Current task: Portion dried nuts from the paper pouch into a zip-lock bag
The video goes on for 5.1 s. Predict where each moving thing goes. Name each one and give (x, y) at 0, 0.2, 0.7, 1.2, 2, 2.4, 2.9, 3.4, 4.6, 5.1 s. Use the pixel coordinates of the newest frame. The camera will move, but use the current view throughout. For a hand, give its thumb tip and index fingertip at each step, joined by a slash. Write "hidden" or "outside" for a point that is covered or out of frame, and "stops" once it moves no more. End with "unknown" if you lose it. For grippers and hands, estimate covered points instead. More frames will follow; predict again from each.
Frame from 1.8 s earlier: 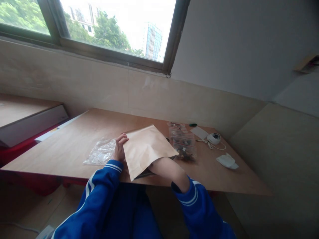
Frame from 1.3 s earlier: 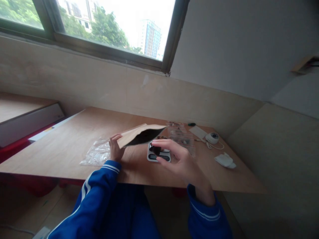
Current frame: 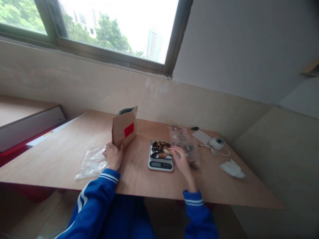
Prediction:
clear zip-lock bag with red strip: (93, 162) (93, 162) (93, 162) (100, 164) (138, 182) (146, 160) (144, 158) (145, 159) hidden (143, 163)
handful of dried nuts: hidden hidden hidden hidden hidden hidden (164, 153) (153, 150) hidden hidden
left hand: (122, 143)/(113, 143) (122, 143)/(112, 140) (118, 144)/(110, 138) (110, 161)/(109, 165) (122, 174)/(122, 178) (135, 157)/(134, 163) (137, 156)/(136, 159) (138, 156)/(137, 159) unknown
right hand: (173, 150)/(169, 149) (185, 162)/(181, 161) (185, 166)/(181, 165) (184, 166)/(180, 166) (157, 175)/(156, 178) (166, 157)/(165, 149) (165, 155)/(162, 151) (154, 152)/(150, 147) (166, 152)/(163, 152) (167, 149)/(163, 147)

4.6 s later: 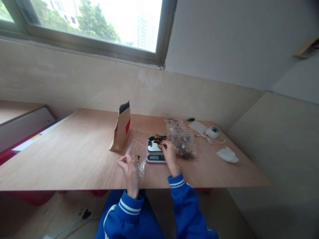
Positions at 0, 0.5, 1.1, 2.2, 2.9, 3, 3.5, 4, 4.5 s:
clear zip-lock bag with red strip: hidden (139, 158) (139, 158) (140, 161) (133, 160) (134, 161) (135, 163) (131, 163) (130, 165)
handful of dried nuts: hidden hidden (159, 142) (141, 148) hidden hidden hidden hidden hidden
handful of dried nuts: hidden hidden hidden hidden (153, 143) (154, 144) (140, 150) hidden hidden
right hand: (163, 145)/(160, 145) (163, 142)/(159, 141) (158, 144)/(156, 139) (139, 149)/(139, 145) (152, 145)/(149, 141) (155, 145)/(150, 142) (142, 149)/(138, 143) (149, 144)/(147, 136) (151, 143)/(149, 141)

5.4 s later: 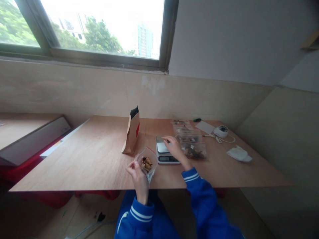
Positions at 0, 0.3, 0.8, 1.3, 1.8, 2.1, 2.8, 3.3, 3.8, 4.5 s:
clear zip-lock bag with red strip: (147, 165) (147, 165) (147, 164) (148, 161) (159, 167) (165, 168) (167, 171) (165, 169) stops
left hand: (136, 161)/(135, 162) (135, 161)/(136, 162) (136, 161)/(135, 161) (136, 154)/(138, 156) (141, 152)/(156, 155) (156, 162)/(158, 160) (154, 161)/(152, 162) (153, 159)/(152, 158) stops
right hand: (165, 141)/(161, 139) (166, 141)/(165, 136) (161, 144)/(159, 136) (162, 150)/(158, 142) (172, 153)/(171, 154) (178, 156)/(176, 155) (182, 160)/(179, 160) (182, 160)/(178, 159) (181, 160)/(178, 159) (179, 160)/(176, 159)

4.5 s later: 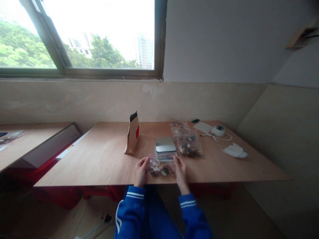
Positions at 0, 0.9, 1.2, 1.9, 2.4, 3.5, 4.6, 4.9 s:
left hand: (149, 158)/(150, 158) (150, 159)/(151, 159) (152, 160)/(153, 161) (151, 160)/(151, 161) (152, 160)/(153, 160) (152, 161)/(153, 161) (153, 161)/(153, 161) (155, 162)/(154, 162)
right hand: (175, 157)/(173, 157) (177, 158)/(175, 158) (175, 158)/(172, 160) (175, 159)/(174, 159) (172, 159)/(171, 157) (173, 160)/(172, 158) (171, 161)/(170, 159) (169, 162)/(169, 160)

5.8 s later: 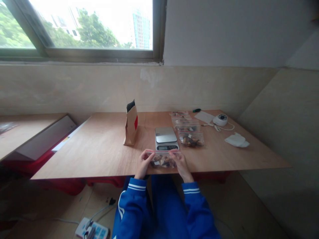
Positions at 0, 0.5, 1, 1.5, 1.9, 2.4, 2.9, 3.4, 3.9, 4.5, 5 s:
clear zip-lock bag with red strip: (163, 159) (163, 160) (163, 160) (163, 160) (163, 161) (163, 161) (162, 160) (162, 159) (160, 160) (158, 160) (186, 150)
left hand: (155, 153)/(154, 154) (156, 155)/(156, 154) (157, 155)/(156, 155) (157, 155)/(157, 154) (158, 156)/(158, 156) (158, 156)/(158, 156) (159, 156)/(158, 158) (159, 155)/(161, 156) (159, 154)/(159, 155) (157, 156)/(156, 160) (148, 149)/(153, 152)
right hand: (170, 153)/(169, 152) (168, 154)/(166, 154) (168, 154)/(167, 155) (168, 155)/(165, 153) (167, 155)/(166, 155) (166, 155)/(165, 155) (164, 155)/(163, 156) (163, 154)/(162, 156) (160, 155)/(160, 156) (160, 155)/(161, 157) (191, 143)/(194, 139)

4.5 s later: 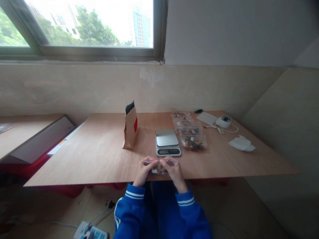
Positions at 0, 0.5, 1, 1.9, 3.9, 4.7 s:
brown paper pouch with red label: (131, 126) (131, 126) (131, 126) hidden (138, 134) (138, 134)
clear zip-lock bag with red strip: (159, 166) (189, 155) (199, 151) (198, 147) (195, 149) (195, 149)
clear zip-lock bag: hidden hidden hidden hidden (210, 152) (151, 163)
left hand: (158, 161)/(157, 165) (148, 154)/(153, 157) (151, 155)/(156, 160) unknown
right hand: (161, 160)/(162, 162) (194, 148)/(197, 143) (196, 150)/(204, 142) (197, 146)/(205, 140) (205, 153)/(208, 150) (161, 175)/(154, 164)

